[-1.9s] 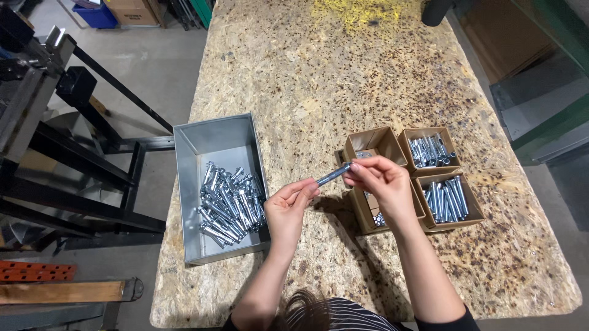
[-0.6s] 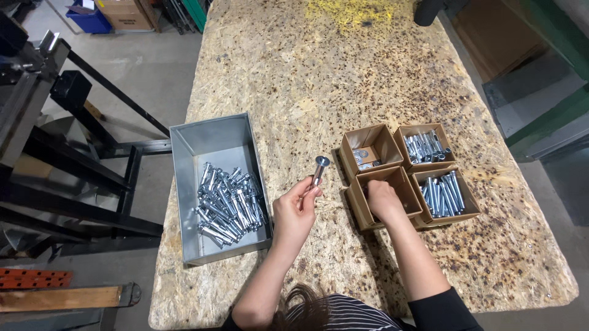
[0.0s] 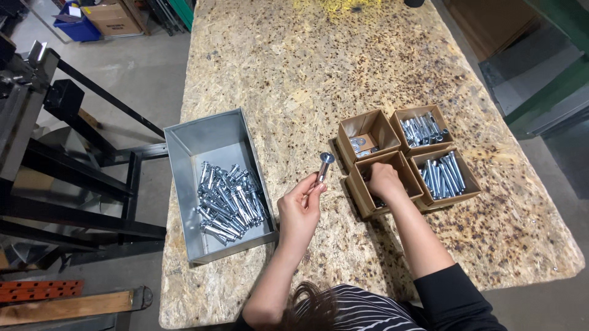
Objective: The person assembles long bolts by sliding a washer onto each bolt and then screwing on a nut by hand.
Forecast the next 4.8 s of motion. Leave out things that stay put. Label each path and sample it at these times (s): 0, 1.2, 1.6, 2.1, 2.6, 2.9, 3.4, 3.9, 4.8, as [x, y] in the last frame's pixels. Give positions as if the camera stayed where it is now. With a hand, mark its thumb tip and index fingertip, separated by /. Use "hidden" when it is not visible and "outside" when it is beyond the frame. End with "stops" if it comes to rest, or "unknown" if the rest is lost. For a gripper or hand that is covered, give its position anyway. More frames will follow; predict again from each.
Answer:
flat steel washer: [327, 157] [336, 166] [340, 167] [337, 167] [329, 164] [334, 166] [337, 166] stops
right hand: [371, 181]/[373, 181] [341, 168]/[332, 159] [342, 167]/[338, 164] [340, 162]/[333, 155] [347, 165]/[343, 150] [335, 166]/[330, 156] [336, 168]/[339, 161] [330, 162]/[361, 177] [362, 155]/[358, 187]

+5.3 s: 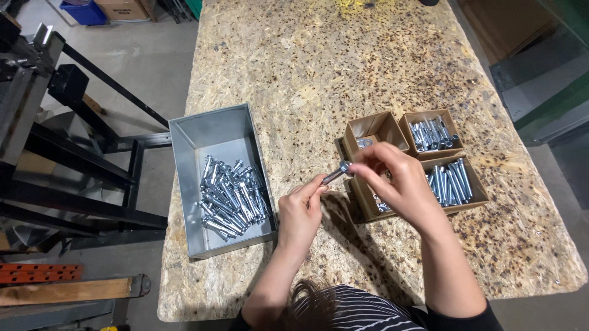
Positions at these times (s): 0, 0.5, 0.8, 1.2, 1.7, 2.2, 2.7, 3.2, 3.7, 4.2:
left hand: [325, 193]/[329, 180] [320, 192]/[324, 178] [322, 190]/[325, 178] [320, 188]/[320, 175] [313, 183]/[316, 173] [334, 194]/[335, 183] [223, 199]/[219, 196] [246, 175]/[229, 164] [297, 178]/[293, 163] [329, 181]/[329, 164]
right hand: [353, 168]/[354, 162] [349, 174]/[343, 167] [345, 168]/[348, 166] [344, 173]/[345, 163] [354, 162]/[353, 174] [341, 173]/[340, 178] [413, 167]/[423, 167] [425, 185]/[446, 185] [432, 186]/[438, 187] [425, 154]/[417, 149]

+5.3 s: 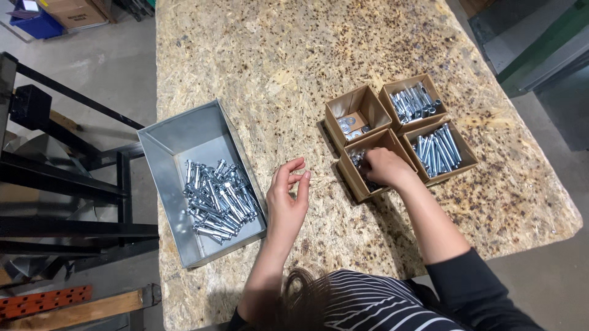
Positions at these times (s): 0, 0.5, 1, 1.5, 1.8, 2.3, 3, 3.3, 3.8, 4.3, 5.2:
long steel bolt: hidden [344, 168] [320, 157] [316, 155] [322, 156] [315, 161] [296, 143] [304, 148] [307, 146] [314, 152] [318, 156]
steel anchor sleeve: hidden hidden hidden hidden [366, 123] [317, 160] [296, 143] [304, 148] [307, 146] [314, 152] [318, 156]
flat steel washer: hidden hidden hidden hidden hidden hidden hidden hidden [335, 116] [325, 137] [331, 147]
left hand: [309, 176]/[303, 161] [336, 184]/[328, 158] [302, 173]/[304, 165] [301, 171]/[300, 163] [307, 173]/[307, 165] [306, 173]/[304, 162] [281, 158]/[280, 151] [289, 163]/[287, 156] [292, 162]/[291, 155] [301, 166]/[300, 158] [300, 171]/[302, 163]
right hand: [369, 178]/[369, 174] [332, 175]/[329, 166] [411, 108]/[414, 97] [426, 91]/[434, 95] [391, 102]/[384, 104] [329, 147]/[326, 145] [347, 133]/[346, 125] [349, 127]/[348, 122] [336, 121]/[340, 105] [326, 141]/[326, 129] [363, 179]/[363, 161]

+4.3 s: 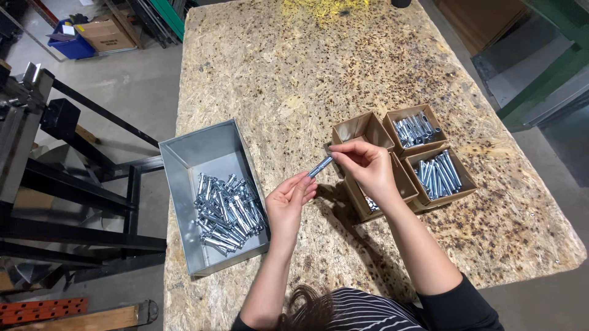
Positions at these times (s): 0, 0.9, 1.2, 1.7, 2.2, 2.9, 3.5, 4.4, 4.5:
long steel bolt: [320, 166] [324, 170] [324, 170] [326, 174] [330, 177] stops
steel anchor sleeve: [320, 166] [324, 170] [324, 170] [326, 174] [330, 177] stops
flat steel washer: [330, 153] [336, 162] [335, 162] [338, 166] [343, 171] [342, 171] [344, 174] stops
right hand: [332, 156]/[332, 146] [367, 198]/[367, 182] [368, 197]/[366, 193] [372, 187]/[368, 180] [347, 172]/[340, 163] [347, 172]/[340, 163] [342, 160]/[353, 189] [358, 166]/[357, 192] [356, 170]/[348, 176]

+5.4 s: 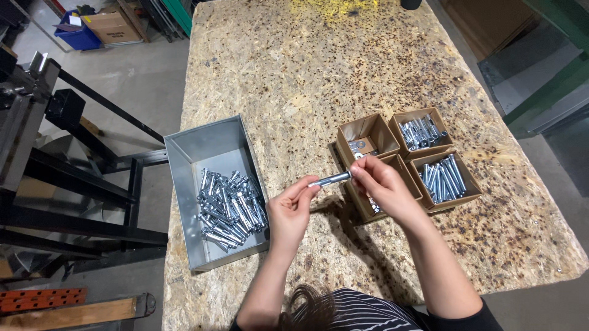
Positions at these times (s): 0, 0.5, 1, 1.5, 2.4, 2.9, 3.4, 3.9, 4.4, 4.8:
steel anchor sleeve: [333, 178] [335, 180] [336, 182] [323, 186] hidden hidden hidden hidden hidden hidden
flat steel washer: [349, 175] [351, 176] [351, 179] [336, 185] hidden hidden hidden hidden hidden hidden
long steel bolt: hidden hidden hidden hidden hidden hidden [421, 150] [315, 174] [339, 170] [320, 161]
left hand: [316, 190]/[316, 178] [315, 192]/[320, 181] [311, 191]/[318, 178] [312, 192]/[314, 184] [230, 188]/[216, 195] [310, 186]/[311, 182] [308, 184]/[308, 181] [317, 183]/[318, 176] [329, 192]/[324, 177] [311, 187]/[313, 178]
right hand: [355, 173]/[352, 179] [353, 169]/[352, 191] [353, 171]/[354, 192] [340, 182]/[345, 203] [373, 171]/[372, 180] [422, 178]/[442, 175] [423, 149]/[429, 144] [331, 180]/[335, 177] [328, 179]/[327, 169] [409, 131]/[408, 119]

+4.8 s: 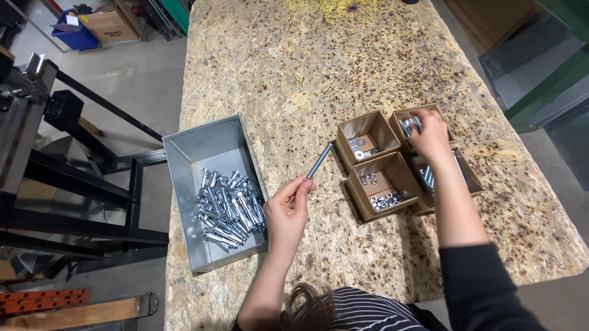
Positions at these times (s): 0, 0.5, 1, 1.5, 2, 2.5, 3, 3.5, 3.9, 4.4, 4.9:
long steel bolt: [319, 161] [319, 164] [326, 170] [319, 165] [316, 169] [318, 169] [327, 168] stops
steel anchor sleeve: hidden hidden [345, 152] [318, 167] [316, 169] [318, 169] [327, 168] stops
flat steel washer: hidden hidden hidden hidden hidden hidden [355, 139] [338, 157] stops
right hand: [410, 128]/[408, 116] [418, 116]/[417, 111] [354, 140]/[361, 129] [354, 126]/[340, 130] [353, 146]/[351, 145] [359, 147]/[358, 143] [358, 138]/[359, 134] [345, 167]/[346, 160] [373, 204]/[379, 195] [376, 185]/[379, 180] [379, 181]/[379, 185]

